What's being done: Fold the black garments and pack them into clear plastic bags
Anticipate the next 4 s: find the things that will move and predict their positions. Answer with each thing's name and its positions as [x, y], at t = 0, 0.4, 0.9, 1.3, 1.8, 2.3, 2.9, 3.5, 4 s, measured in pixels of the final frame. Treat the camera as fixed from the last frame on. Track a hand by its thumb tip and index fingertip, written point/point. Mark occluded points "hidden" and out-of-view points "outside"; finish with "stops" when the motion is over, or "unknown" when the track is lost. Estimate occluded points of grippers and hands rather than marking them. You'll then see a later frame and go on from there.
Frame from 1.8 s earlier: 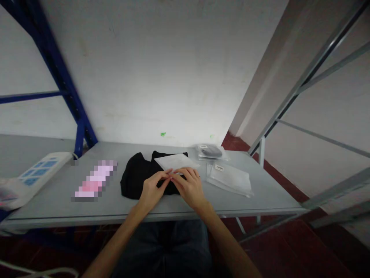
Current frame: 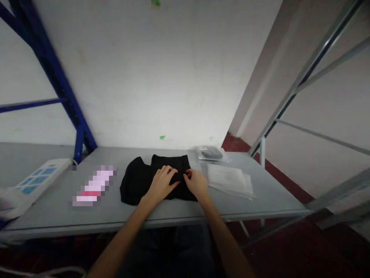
black garment: [176, 179] [168, 179] [167, 172] [175, 178] [161, 180] [160, 173] [162, 176] [160, 182] [160, 179]
left hand: [178, 180]/[178, 174] [151, 168]/[146, 168] [153, 172]/[149, 164] [171, 181]/[169, 175] [129, 168]/[121, 169] unknown
right hand: [186, 174]/[186, 173] [185, 175]/[186, 176] [185, 170]/[186, 170] [192, 175]/[193, 175] [191, 173]/[192, 174] [191, 164]/[192, 166] [192, 169]/[189, 168] [199, 193]/[196, 191] [182, 200]/[176, 193]

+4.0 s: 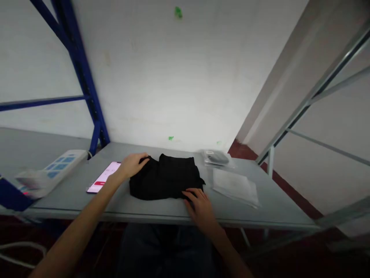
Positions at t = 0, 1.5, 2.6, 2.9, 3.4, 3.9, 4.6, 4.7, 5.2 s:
clear plastic bag: [216, 157] [216, 157] [216, 157] [216, 157] [216, 156] [186, 172] [184, 174] [184, 174] [179, 171]
black garment: [217, 157] [217, 157] [217, 157] [217, 157] [218, 156] [185, 173] [184, 174] [183, 174] [179, 172]
left hand: [148, 160]/[149, 160] [166, 159]/[169, 158] [168, 169]/[168, 162] [169, 169]/[168, 161] [182, 179]/[182, 170] [170, 180]/[174, 178] [169, 186]/[172, 183] [168, 184]/[171, 183] [161, 175]/[162, 176]
right hand: [187, 199]/[181, 192] [176, 165]/[175, 158] [186, 169]/[187, 163] [192, 166]/[191, 159] [209, 160]/[208, 160] [175, 187]/[172, 185] [171, 184]/[170, 184] [170, 183]/[170, 183] [198, 173]/[196, 173]

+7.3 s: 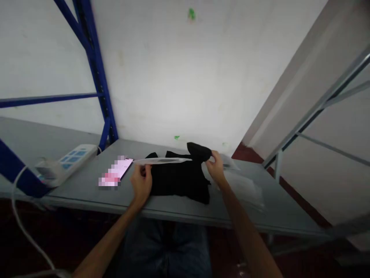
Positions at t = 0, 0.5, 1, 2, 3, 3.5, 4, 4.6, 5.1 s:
clear plastic bag: [162, 161] [153, 181] [154, 176] [182, 168] [213, 168] [245, 173] [242, 182] [244, 184] [246, 186]
black garment: [199, 152] [187, 171] [187, 171] [187, 171] [187, 171] [187, 171] [187, 171] [187, 171] [182, 176]
left hand: [149, 164]/[148, 165] [149, 172]/[149, 170] [152, 168]/[144, 160] [170, 184]/[176, 181] [173, 184]/[175, 179] [173, 186]/[176, 178] [173, 186]/[176, 178] [174, 187]/[176, 179] [172, 185]/[175, 176]
right hand: [205, 159]/[203, 152] [193, 180]/[187, 174] [174, 196]/[167, 191] [198, 180]/[191, 178] [214, 176]/[210, 172] [264, 176]/[263, 176] [256, 192]/[253, 189] [243, 195]/[247, 192] [190, 171]/[194, 177]

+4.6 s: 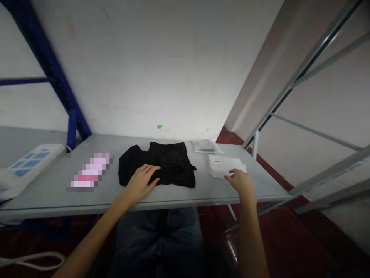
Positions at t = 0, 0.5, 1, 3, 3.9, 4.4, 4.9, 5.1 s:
black garment: [172, 161] [166, 166] [170, 166] [155, 165] [160, 165] stops
left hand: [159, 178]/[161, 169] [157, 176]/[160, 167] [166, 176]/[170, 167] [126, 157]/[115, 155] [133, 158]/[133, 155] [134, 160]/[136, 159] [130, 179]/[131, 177] [129, 163]/[133, 158]
right hand: [226, 175]/[229, 172] [176, 160]/[180, 166] [184, 160]/[189, 162] [187, 162]/[189, 160] [187, 160]/[187, 156] [192, 156]/[189, 152] [201, 178]/[195, 180] [196, 168]/[193, 166]

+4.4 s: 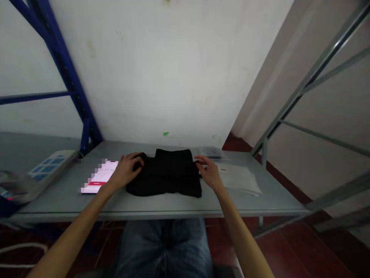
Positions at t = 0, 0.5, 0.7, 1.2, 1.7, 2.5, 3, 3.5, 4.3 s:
left hand: [141, 167]/[143, 166] [136, 186]/[138, 184] [136, 170]/[140, 165] [135, 152]/[135, 150] [158, 168]/[158, 169] [165, 163]/[167, 158] [163, 164]/[163, 155] [164, 163]/[163, 154] [189, 188]/[190, 174]
right hand: [198, 164]/[195, 159] [208, 187]/[201, 189] [202, 177]/[199, 175] [195, 173]/[194, 168] [195, 166]/[193, 165] [171, 162]/[173, 155] [181, 159]/[182, 154] [188, 157]/[187, 151] [226, 155]/[224, 152]

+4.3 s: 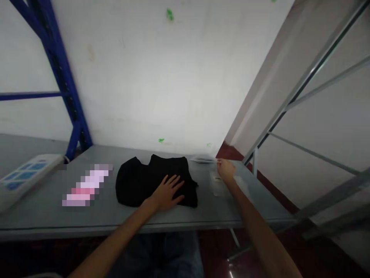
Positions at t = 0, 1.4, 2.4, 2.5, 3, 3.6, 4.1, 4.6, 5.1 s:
clear plastic bag: [204, 160] [183, 178] [168, 190] [167, 189] [146, 163] [161, 172] [160, 173] [155, 175] [154, 177]
black garment: [204, 160] [182, 178] [168, 194] [167, 192] [146, 163] [160, 172] [159, 172] [159, 175] [162, 179]
left hand: [184, 198]/[185, 183] [165, 173]/[169, 170] [157, 188]/[159, 183] [156, 186]/[157, 182] [144, 171]/[141, 166] [152, 179]/[149, 175] [150, 180]/[147, 176] [150, 179]/[149, 174] [149, 180]/[150, 173]
right hand: [220, 164]/[218, 161] [196, 186]/[189, 183] [195, 161]/[191, 160] [193, 159]/[189, 159] [177, 166]/[182, 161] [187, 161]/[184, 156] [189, 165]/[186, 160] [170, 176]/[165, 172] [168, 178]/[161, 172]

